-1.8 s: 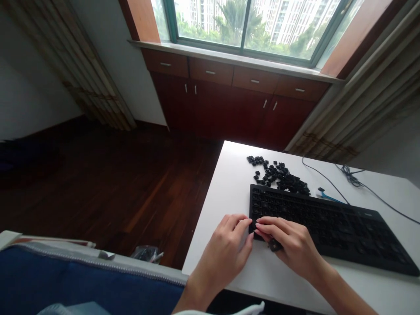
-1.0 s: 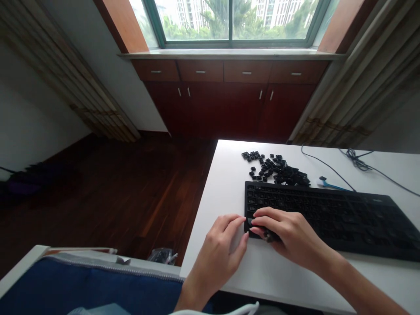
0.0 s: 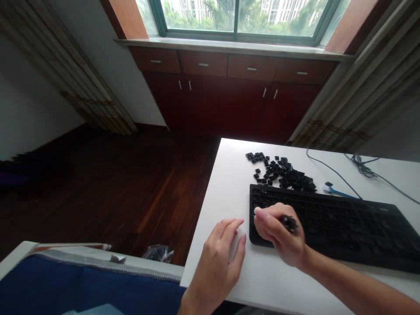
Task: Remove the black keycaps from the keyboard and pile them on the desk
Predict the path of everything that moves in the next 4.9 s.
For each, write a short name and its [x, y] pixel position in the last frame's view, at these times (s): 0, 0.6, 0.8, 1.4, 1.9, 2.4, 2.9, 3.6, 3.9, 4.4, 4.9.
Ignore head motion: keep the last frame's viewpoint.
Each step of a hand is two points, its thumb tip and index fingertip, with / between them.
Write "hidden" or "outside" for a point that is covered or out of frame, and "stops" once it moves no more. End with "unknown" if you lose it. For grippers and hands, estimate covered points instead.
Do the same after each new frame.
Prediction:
black-handled screwdriver: [289, 224] [354, 211] [335, 222] [341, 216] [345, 232] [356, 233] [354, 232] [356, 239] [363, 231] [372, 205] [355, 205]
black keycap: hidden hidden hidden [318, 204] [329, 218] [326, 213] [325, 209] [325, 215] [329, 206] [345, 187] [334, 192]
left hand: [242, 236]/[247, 220] [252, 246]/[263, 227] [257, 246]/[265, 221] [319, 210]/[315, 199] [335, 225]/[340, 215] [325, 214]/[322, 210] [324, 213]/[321, 206] [325, 217]/[322, 214] [321, 216]/[325, 205] [268, 154]/[261, 146] [266, 165]/[259, 159]
right hand: [260, 209]/[281, 238] [324, 203]/[338, 217] [316, 217]/[310, 202] [328, 212]/[322, 205] [337, 222]/[335, 228] [331, 223]/[334, 212] [334, 220]/[330, 205] [334, 226]/[333, 215] [336, 216]/[339, 205] [347, 195]/[352, 185] [337, 200]/[336, 188]

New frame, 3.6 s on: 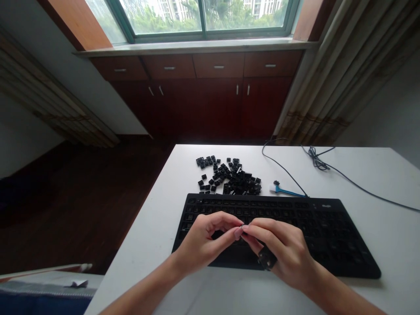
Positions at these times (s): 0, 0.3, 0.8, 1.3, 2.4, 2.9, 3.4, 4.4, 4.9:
black-handled screwdriver: [266, 257] [274, 247] [294, 212] [283, 211] [277, 211] [277, 211] [277, 212] [270, 226] [270, 223]
black keycap: [243, 229] [248, 218] [272, 193] [266, 199] hidden hidden hidden hidden hidden
left hand: [240, 232]/[244, 227] [236, 231]/[244, 217] [186, 166]/[186, 156] [200, 175]/[200, 168] [204, 201]/[211, 185] [209, 207]/[212, 190] [208, 213]/[229, 210] [242, 225]/[249, 211] [217, 198]/[225, 197]
right hand: [254, 240]/[245, 230] [258, 228]/[252, 218] [275, 201]/[276, 191] [270, 207]/[266, 194] [267, 208]/[261, 197] [267, 207]/[262, 197] [267, 206]/[261, 197] [264, 219]/[254, 214] [265, 218]/[252, 209]

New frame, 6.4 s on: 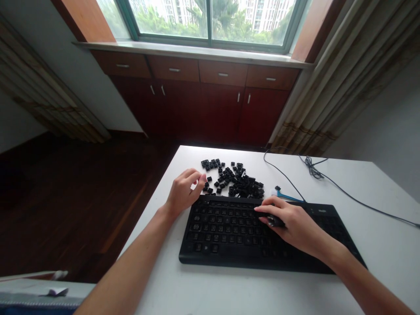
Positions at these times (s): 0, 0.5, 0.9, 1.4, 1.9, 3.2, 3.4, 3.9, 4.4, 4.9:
black-handled screwdriver: [275, 221] [274, 219] [279, 223] [283, 223] [281, 216] [276, 220] [277, 220] [285, 224] [281, 230] [279, 232]
left hand: [205, 178]/[206, 184] [204, 180]/[203, 187] [205, 179]/[204, 186] [205, 179]/[205, 186] [206, 179]/[206, 186] [206, 179]/[206, 186] [206, 179]/[206, 186] [237, 204]/[242, 202] [257, 221]/[258, 210] [256, 221]/[256, 214]
right hand: [267, 219]/[256, 211] [268, 216]/[255, 212] [271, 220]/[257, 205] [279, 224]/[262, 212] [273, 217]/[265, 214] [267, 217]/[259, 209] [267, 217]/[259, 208] [272, 221]/[265, 207] [268, 226]/[261, 210] [268, 228]/[259, 212]

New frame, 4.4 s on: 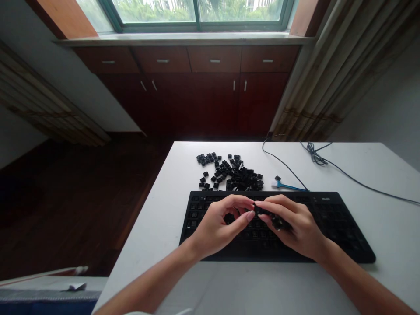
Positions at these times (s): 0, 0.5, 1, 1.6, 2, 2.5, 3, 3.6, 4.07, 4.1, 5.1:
black-handled screwdriver: [280, 223] [278, 225] [280, 227] [280, 228] [278, 228] [276, 227] [275, 229] [274, 230] [273, 230] [273, 230] [252, 215]
left hand: [253, 216]/[255, 204] [253, 216]/[253, 208] [239, 200]/[241, 195] [209, 197]/[213, 200] [208, 190]/[213, 208] [204, 189]/[214, 207] [210, 190]/[215, 208] [214, 204]/[220, 201] [214, 207]/[231, 207] [215, 207]/[233, 208] [223, 231]/[232, 215]
right hand: [267, 219]/[257, 204] [266, 222]/[255, 206] [269, 219]/[258, 206] [268, 221]/[257, 208] [267, 220]/[257, 208] [266, 221]/[255, 208] [265, 221]/[254, 209] [264, 222]/[253, 210] [264, 222]/[253, 210] [264, 222]/[253, 209] [242, 212]/[234, 203]

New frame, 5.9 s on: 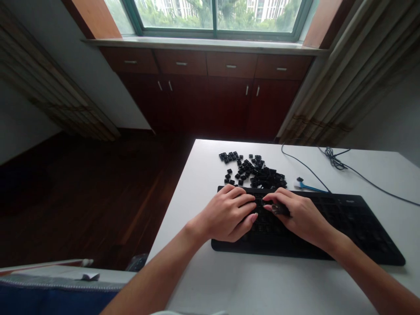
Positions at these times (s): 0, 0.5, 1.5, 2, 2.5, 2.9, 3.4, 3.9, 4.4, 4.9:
black-handled screwdriver: [280, 209] [282, 207] [282, 200] [322, 201] [305, 186] [297, 169] [293, 160] [290, 158] [286, 162] [290, 160]
left hand: [256, 217]/[260, 208] [257, 220]/[257, 213] [258, 221]/[257, 214] [239, 193]/[244, 196] [237, 190]/[242, 194] [226, 177]/[232, 175] [233, 174]/[228, 165] [232, 182]/[238, 173] [240, 181]/[244, 173] [241, 182]/[244, 174]
right hand: [270, 207]/[265, 201] [268, 208]/[265, 202] [266, 206]/[266, 197] [282, 180]/[296, 213] [276, 172]/[288, 201] [276, 166]/[281, 177] [279, 163]/[282, 169] [279, 162]/[279, 169] [277, 164]/[280, 172] [281, 163]/[282, 171]

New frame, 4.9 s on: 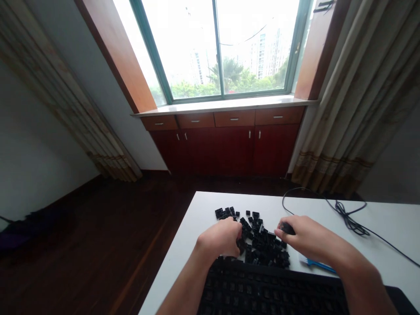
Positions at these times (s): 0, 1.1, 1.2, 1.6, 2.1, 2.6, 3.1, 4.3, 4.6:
black-handled screwdriver: [287, 228] [281, 232] [283, 231] [287, 229] [292, 227] [274, 236] [245, 241] [247, 232] [249, 223]
black keycap: hidden hidden hidden hidden [240, 248] [245, 246] [237, 243] [233, 230] [234, 227]
left hand: [236, 255]/[240, 241] [231, 253]/[239, 244] [232, 252]/[239, 243] [233, 250]/[239, 242] [232, 248]/[239, 243] [238, 250]/[242, 241] [234, 254]/[239, 243] [232, 235]/[235, 231] [234, 223]/[237, 219]
right hand: [277, 232]/[281, 242] [273, 234]/[278, 244] [275, 234]/[280, 243] [278, 233]/[284, 242] [283, 232]/[288, 238] [266, 243]/[274, 249] [245, 249]/[244, 243] [241, 239]/[241, 234] [236, 231]/[238, 217]

